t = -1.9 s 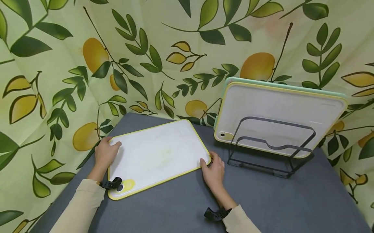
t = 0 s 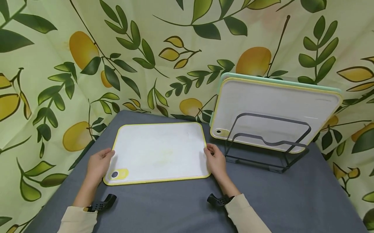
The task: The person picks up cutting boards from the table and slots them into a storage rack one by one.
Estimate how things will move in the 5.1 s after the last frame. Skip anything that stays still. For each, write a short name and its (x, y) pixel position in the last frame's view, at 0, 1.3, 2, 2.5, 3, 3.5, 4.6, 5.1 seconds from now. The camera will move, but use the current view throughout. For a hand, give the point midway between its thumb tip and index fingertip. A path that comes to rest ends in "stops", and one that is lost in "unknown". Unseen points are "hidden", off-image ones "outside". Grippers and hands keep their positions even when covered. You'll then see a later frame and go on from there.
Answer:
left hand: (111, 150) (120, 140) (123, 140) (123, 140) (120, 138) (119, 140) (114, 140) (114, 140)

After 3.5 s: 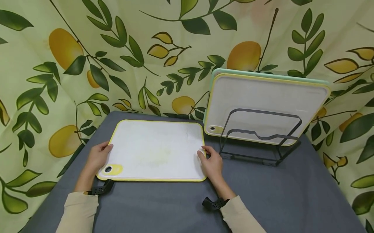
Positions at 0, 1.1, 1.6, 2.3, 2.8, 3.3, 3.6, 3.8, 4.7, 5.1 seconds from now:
white cutting board with yellow rim: (155, 150) (154, 149) (154, 147) (153, 149) (153, 149) (152, 149) (150, 147) (148, 146) (148, 138) (150, 139)
left hand: (110, 143) (105, 143) (105, 143) (105, 142) (105, 143) (104, 144) (99, 142) (98, 140) (92, 133) (93, 131)
right hand: (202, 150) (202, 145) (201, 142) (201, 142) (202, 142) (204, 140) (203, 139) (203, 139) (207, 133) (212, 136)

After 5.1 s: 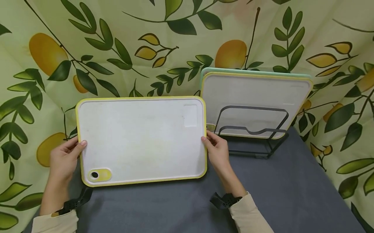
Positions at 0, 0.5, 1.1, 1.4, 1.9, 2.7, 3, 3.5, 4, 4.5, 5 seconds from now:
white cutting board with yellow rim: (143, 141) (147, 139) (163, 127) (177, 119) (198, 107) (232, 94) (243, 89) (254, 86) (262, 81) (269, 81) (270, 80)
left hand: (83, 137) (85, 136) (101, 124) (115, 118) (134, 106) (168, 90) (178, 85) (189, 82) (195, 77) (202, 77) (203, 76)
right hand: (204, 134) (212, 134) (231, 123) (246, 116) (269, 107) (308, 96) (318, 92) (328, 90) (338, 84) (342, 86) (340, 88)

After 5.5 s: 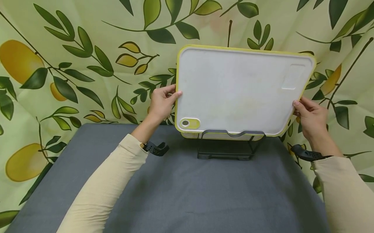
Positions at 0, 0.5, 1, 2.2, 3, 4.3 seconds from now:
white cutting board with yellow rim: (241, 92) (236, 100) (236, 104) (235, 116) (227, 115) (189, 114)
black wire storage rack: (229, 143) (229, 143) (229, 143) (229, 143) (221, 142) (191, 143)
mint green cutting board: (265, 80) (265, 80) (265, 80) (265, 80) (225, 77) (190, 75)
left hand: (183, 87) (181, 95) (182, 101) (182, 113) (173, 113) (135, 115)
right hand: (300, 96) (294, 102) (292, 108) (286, 120) (277, 121) (244, 117)

